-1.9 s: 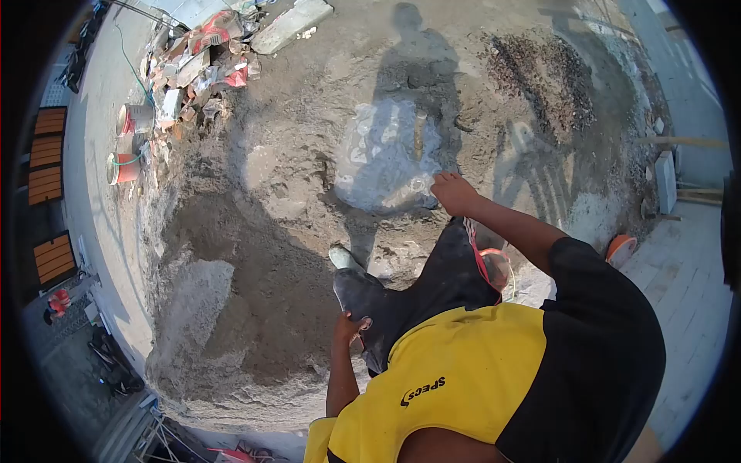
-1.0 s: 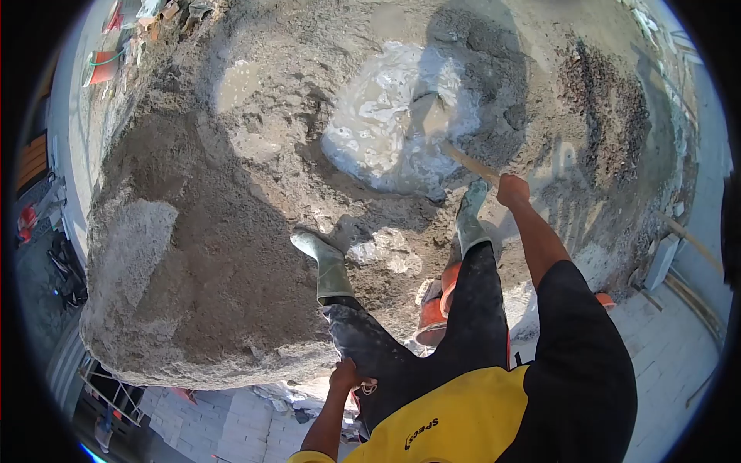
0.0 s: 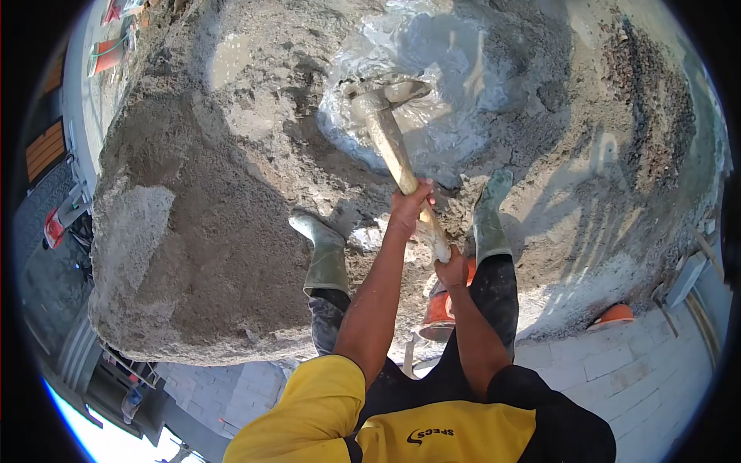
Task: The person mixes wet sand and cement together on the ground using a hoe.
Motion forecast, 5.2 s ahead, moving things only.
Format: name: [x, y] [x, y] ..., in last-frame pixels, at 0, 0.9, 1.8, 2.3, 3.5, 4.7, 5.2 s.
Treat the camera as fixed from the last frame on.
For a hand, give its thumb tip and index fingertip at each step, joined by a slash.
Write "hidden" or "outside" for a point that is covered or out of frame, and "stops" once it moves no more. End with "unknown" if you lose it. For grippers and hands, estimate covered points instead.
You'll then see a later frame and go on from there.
wooden-handled hoe: [397, 156] [352, 165] [224, 247] [245, 242] [213, 200] [198, 183] [206, 193]
left hand: [430, 181]/[427, 186] [387, 185]/[388, 191] [240, 250]/[237, 257] [244, 218]/[249, 230] [230, 206]/[215, 203] [207, 190]/[208, 189] [225, 196]/[212, 194]
right hand: [437, 260]/[445, 250] [435, 248]/[442, 240] [247, 294]/[256, 294] [269, 295]/[275, 285] [241, 255]/[244, 252] [271, 251]/[268, 235] [239, 243]/[240, 240]

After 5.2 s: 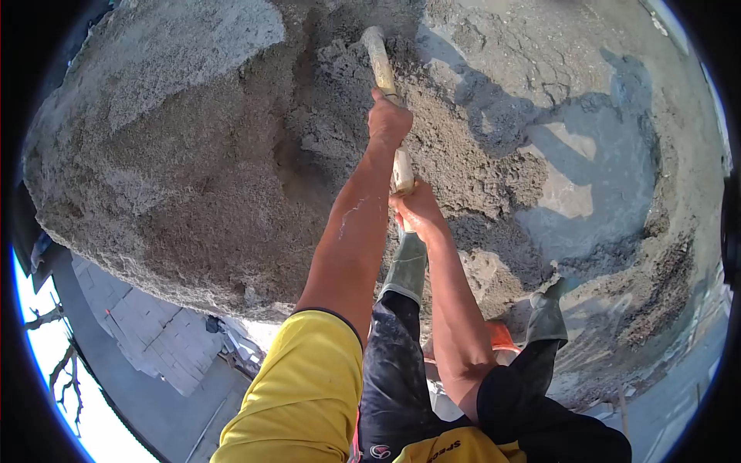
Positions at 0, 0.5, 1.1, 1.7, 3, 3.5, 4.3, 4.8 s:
wooden-handled hoe: [386, 83] [475, 188] [540, 281] [382, 116] [562, 300] [502, 274] [467, 266] [566, 313]
left hand: [402, 113]/[369, 89] [474, 213]/[448, 184] [548, 291]/[543, 291] [398, 136]/[367, 119] [568, 295]/[565, 301] [533, 293]/[528, 294] [475, 281]/[457, 268] [557, 277]/[556, 288]
right hand: [392, 194]/[394, 191] [466, 301]/[471, 300] [550, 362]/[551, 351] [378, 233]/[381, 223] [588, 367]/[585, 356] [525, 357]/[529, 338] [480, 352]/[481, 347] [583, 371]/[582, 363]

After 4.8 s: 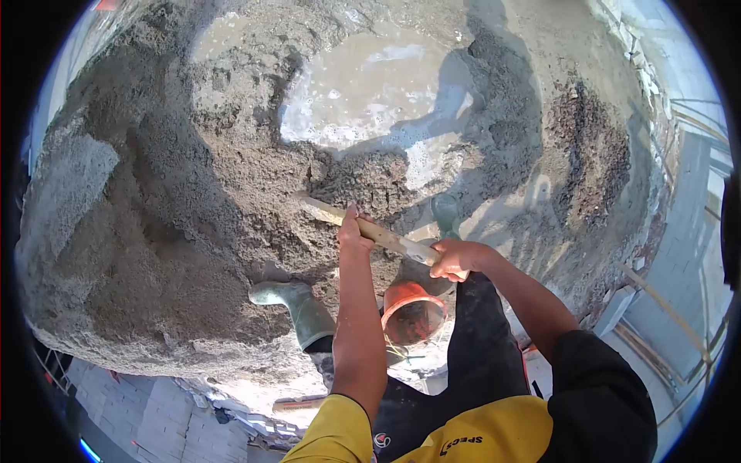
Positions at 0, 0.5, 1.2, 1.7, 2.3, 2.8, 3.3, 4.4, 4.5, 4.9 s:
wooden-handled hoe: [368, 229] [319, 229] [227, 264] [319, 246] [420, 224] [152, 253] [286, 263] [420, 184] [359, 211] [126, 280]
left hand: [351, 203]/[358, 213] [345, 225]/[342, 228] [245, 262]/[243, 266] [331, 240]/[332, 243] [452, 208]/[450, 210] [168, 255]/[160, 261] [305, 266]/[295, 269] [447, 171]/[445, 175] [383, 201]/[384, 204] [124, 291]/[127, 297]
right hand: [435, 277]/[434, 270] [428, 274]/[419, 255] [276, 320]/[278, 317] [390, 292]/[391, 288] [532, 234]/[524, 221] [222, 297]/[221, 284] [343, 326]/[342, 320] [533, 210]/[526, 194] [478, 246]/[472, 229] [216, 326]/[210, 314]

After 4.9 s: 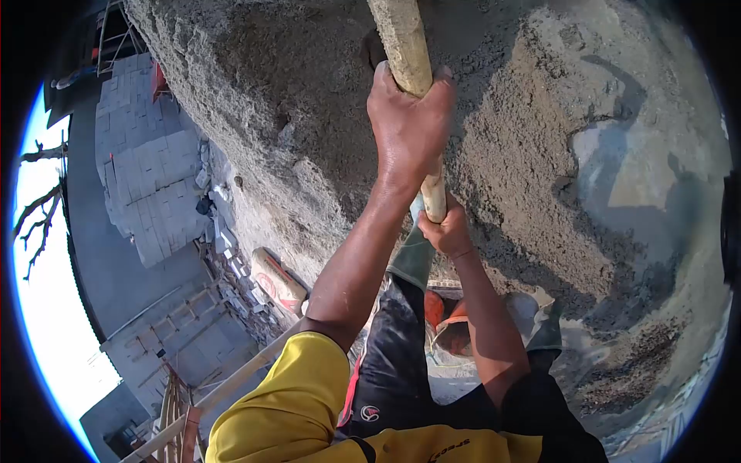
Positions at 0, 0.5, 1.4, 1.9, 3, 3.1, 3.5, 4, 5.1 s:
wooden-handled hoe: [405, 52] [368, 131] [562, 209] [634, 140] [542, 206] [575, 208] [663, 182] [572, 32] [537, 216]
left hand: [440, 72]/[419, 77] [380, 127]/[380, 134] [544, 169]/[544, 176] [655, 167]/[648, 159] [541, 181]/[538, 184] [566, 178]/[563, 182] [670, 201]/[667, 197] [587, 65]/[557, 26] [534, 218]/[521, 222]
right hand: [418, 212]/[423, 194] [415, 224]/[420, 216] [587, 281]/[580, 276] [626, 248]/[637, 229] [547, 249]/[544, 257] [584, 266]/[579, 273] [638, 280]/[644, 258] [550, 118]/[556, 116] [519, 282]/[520, 290]

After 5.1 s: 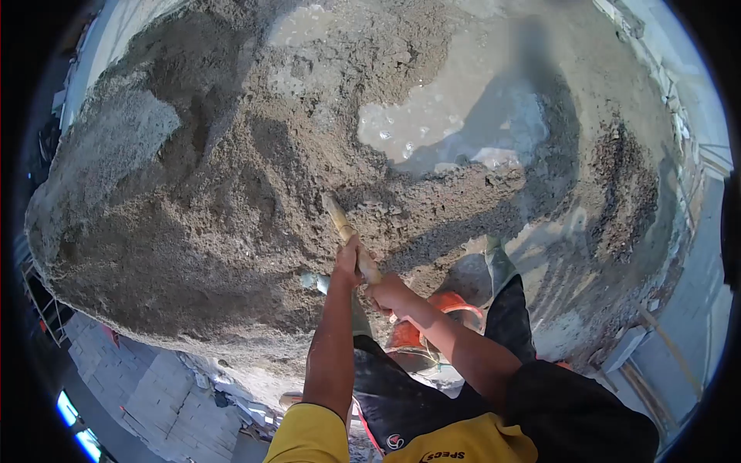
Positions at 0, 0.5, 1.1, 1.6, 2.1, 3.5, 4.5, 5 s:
wooden-handled hoe: [348, 235] [450, 140] [303, 79] [301, 203] [360, 246] [295, 202] [508, 215] [340, 225]
left hand: [358, 233]/[362, 240] [427, 116]/[429, 123] [330, 73]/[313, 79] [323, 220]/[294, 208] [378, 264]/[348, 251] [310, 203]/[293, 206] [507, 200]/[506, 206] [357, 215]/[346, 218]
right hand: [365, 291]/[371, 295] [524, 207]/[517, 207] [371, 190]/[371, 172] [323, 269]/[324, 264] [379, 312]/[383, 312] [344, 274]/[345, 265] [581, 259]/[573, 250] [425, 295]/[427, 282]

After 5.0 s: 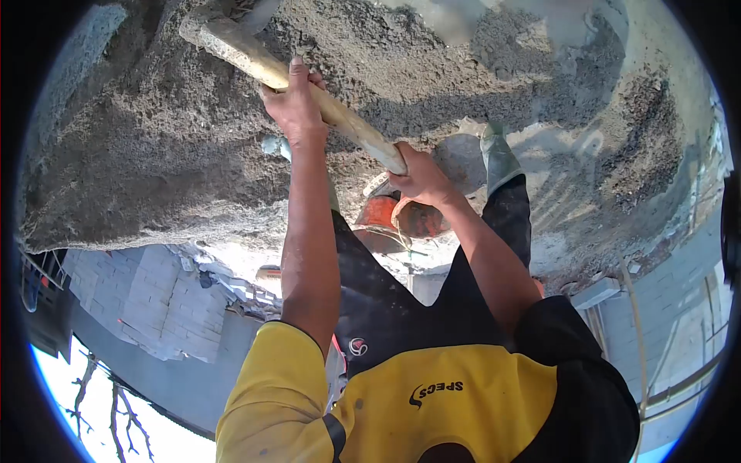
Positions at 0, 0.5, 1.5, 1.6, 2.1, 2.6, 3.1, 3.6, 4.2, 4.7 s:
wooden-handled hoe: [278, 76] [376, 136] [486, 84] [374, 91] [267, 114] [386, 115] [304, 89] [371, 155] [498, 139] [278, 114]
left hand: [298, 61]/[285, 67] [399, 139]/[388, 139] [508, 70]/[507, 76] [400, 75]/[398, 82] [284, 109]/[273, 115] [384, 85]/[387, 98] [338, 77]/[338, 84] [382, 146]/[381, 151] [520, 129]/[520, 134] [298, 104]/[299, 108]
right hand: [391, 174]/[396, 157] [405, 213]/[411, 215] [597, 171]/[594, 155] [500, 181]/[499, 151] [312, 183]/[319, 176] [455, 200]/[454, 191] [427, 175]/[432, 157] [404, 225]/[412, 214] [602, 216]/[601, 193] [386, 172]/[392, 158]

